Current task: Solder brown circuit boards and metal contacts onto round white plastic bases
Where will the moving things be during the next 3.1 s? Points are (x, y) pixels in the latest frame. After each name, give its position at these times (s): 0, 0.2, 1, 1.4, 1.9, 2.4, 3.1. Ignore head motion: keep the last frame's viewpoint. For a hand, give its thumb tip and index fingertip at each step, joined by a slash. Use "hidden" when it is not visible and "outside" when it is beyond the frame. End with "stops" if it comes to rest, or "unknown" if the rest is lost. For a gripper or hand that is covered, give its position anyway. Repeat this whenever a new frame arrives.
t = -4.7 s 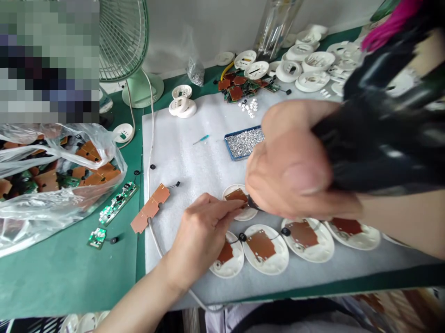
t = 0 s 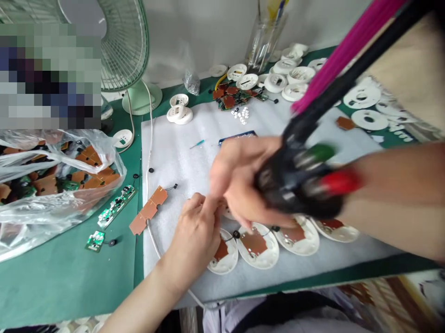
blue and black electric screwdriver: hidden (388, 136) (347, 143) (341, 150) (312, 123) (289, 102) (289, 102)
square brown circuit board with wire: hidden (271, 193) (281, 190) (282, 192) (287, 187) (274, 201) (290, 207)
left hand: (216, 209)/(227, 213) (250, 214)/(254, 217) (273, 197)/(275, 203) (273, 194)/(274, 199) (276, 195)/(281, 200) (259, 212)/(265, 215) (281, 218)/(289, 220)

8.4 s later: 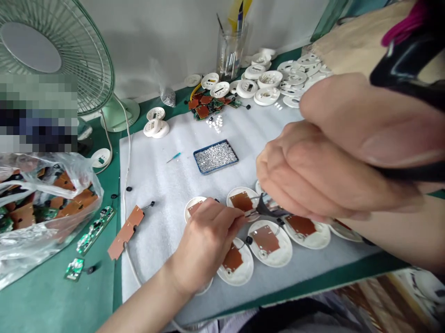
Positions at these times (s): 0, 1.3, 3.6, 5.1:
square brown circuit board with wire: (241, 201) (240, 203) (252, 201) (252, 201)
left hand: (247, 217)/(245, 219) (236, 219)/(252, 215) (382, 222)/(415, 211) (444, 249)/(413, 229)

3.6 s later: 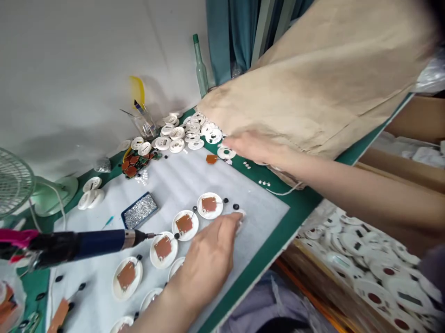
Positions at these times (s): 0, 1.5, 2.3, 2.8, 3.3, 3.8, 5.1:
round white plastic cover: hidden (273, 206) (267, 213) (244, 230) (258, 207) (261, 209) (246, 234)
left hand: (231, 233)/(244, 217) (266, 237)/(258, 226) (254, 248)/(259, 236) (252, 253)/(234, 219) (247, 237)/(254, 232) (250, 251)/(254, 233) (246, 249)/(231, 222)
right hand: (219, 149)/(223, 147) (278, 207)/(274, 202) (270, 215)/(268, 209) (252, 225)/(245, 214) (262, 205)/(258, 196) (265, 206)/(260, 198) (247, 226)/(234, 220)

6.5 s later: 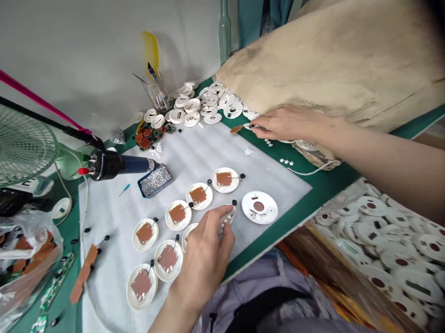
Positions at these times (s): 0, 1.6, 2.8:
left hand: (224, 223)/(231, 208) (236, 251)/(246, 228) (230, 243)/(229, 222)

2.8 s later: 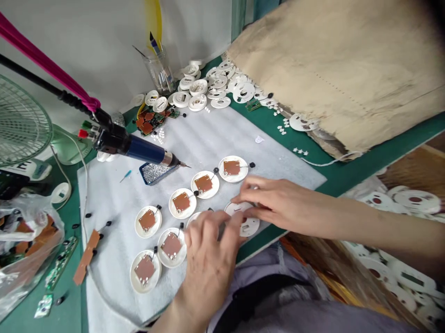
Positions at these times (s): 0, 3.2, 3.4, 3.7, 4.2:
round white plastic cover: hidden hidden (231, 208) (219, 208) (213, 236)
left hand: (238, 233)/(238, 212) (214, 252)/(225, 232) (213, 250)/(224, 231) (217, 256)/(223, 234) (212, 250)/(203, 230)

